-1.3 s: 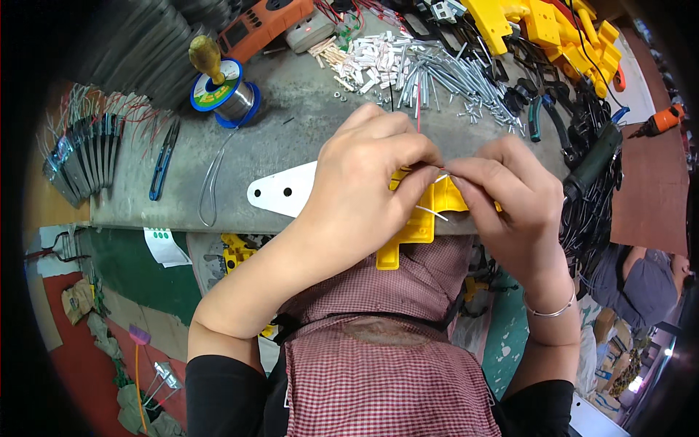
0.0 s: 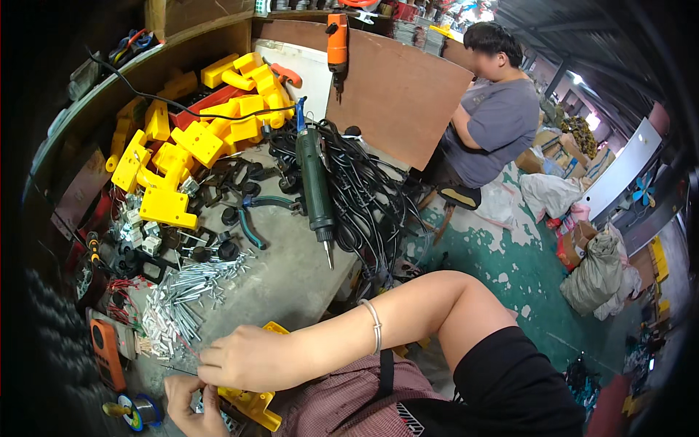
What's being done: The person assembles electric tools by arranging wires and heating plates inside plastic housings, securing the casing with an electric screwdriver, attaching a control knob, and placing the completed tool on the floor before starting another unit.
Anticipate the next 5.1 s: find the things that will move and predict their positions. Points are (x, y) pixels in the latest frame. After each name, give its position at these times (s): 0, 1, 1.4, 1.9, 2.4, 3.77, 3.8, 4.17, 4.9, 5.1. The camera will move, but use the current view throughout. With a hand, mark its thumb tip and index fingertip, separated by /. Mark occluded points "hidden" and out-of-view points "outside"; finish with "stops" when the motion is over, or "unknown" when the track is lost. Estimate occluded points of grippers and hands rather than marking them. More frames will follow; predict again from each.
yellow tool housing with heating plate and wires: (242, 395) (254, 387) (247, 382) (255, 380) (255, 378) (258, 382) (258, 383) (241, 378) (221, 381) (216, 389)
black power cord: hidden hidden hidden hidden hidden hidden hidden hidden (376, 113) (333, 131)
left hand: (210, 386)/(199, 377) (221, 375)/(215, 371) (181, 377)/(171, 376) (235, 387)/(227, 382) (235, 377)/(228, 370) (236, 381)/(230, 375) (236, 381)/(229, 376) (234, 385)/(229, 379) (241, 425)/(181, 394) (254, 424)/(186, 394)
right hand: (213, 371)/(222, 377) (240, 366)/(246, 360) (267, 386)/(269, 380) (266, 356)/(259, 355) (252, 359)/(239, 357) (244, 364)/(257, 370) (244, 366)/(259, 374) (244, 377)/(256, 379) (357, 109)/(362, 109) (323, 128)/(320, 132)

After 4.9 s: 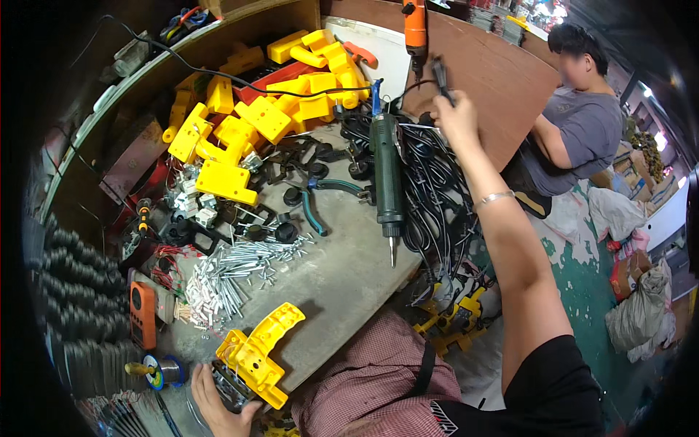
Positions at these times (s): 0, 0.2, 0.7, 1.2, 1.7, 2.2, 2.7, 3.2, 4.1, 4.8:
yellow tool housing with heating plate and wires: (251, 361) (242, 373) stops
black power cord: (446, 104) (399, 124) (353, 251) (312, 315) (310, 308) (306, 312) (304, 318) (302, 322) (300, 326) (304, 322)
small white insulating sleeve: hidden hidden hidden hidden hidden (213, 380) (230, 379) (231, 379) (273, 380) hidden
left hand: (261, 404)/(208, 368) (273, 409)/(211, 373) (346, 397)/(335, 384) (298, 400)/(290, 392) (175, 333)/(170, 327) (215, 362)/(210, 351) (235, 380)/(223, 363) (239, 382)/(225, 360) (279, 385)/(261, 373) (241, 427)/(233, 420)
right hand: (426, 98)/(431, 98) (387, 121)/(384, 123) (367, 180)/(367, 148) (326, 383)/(313, 378) (292, 357)/(289, 353) (274, 360)/(277, 358) (275, 374)/(286, 373) (279, 382)/(292, 378) (300, 374)/(298, 363) (295, 371)/(297, 366)

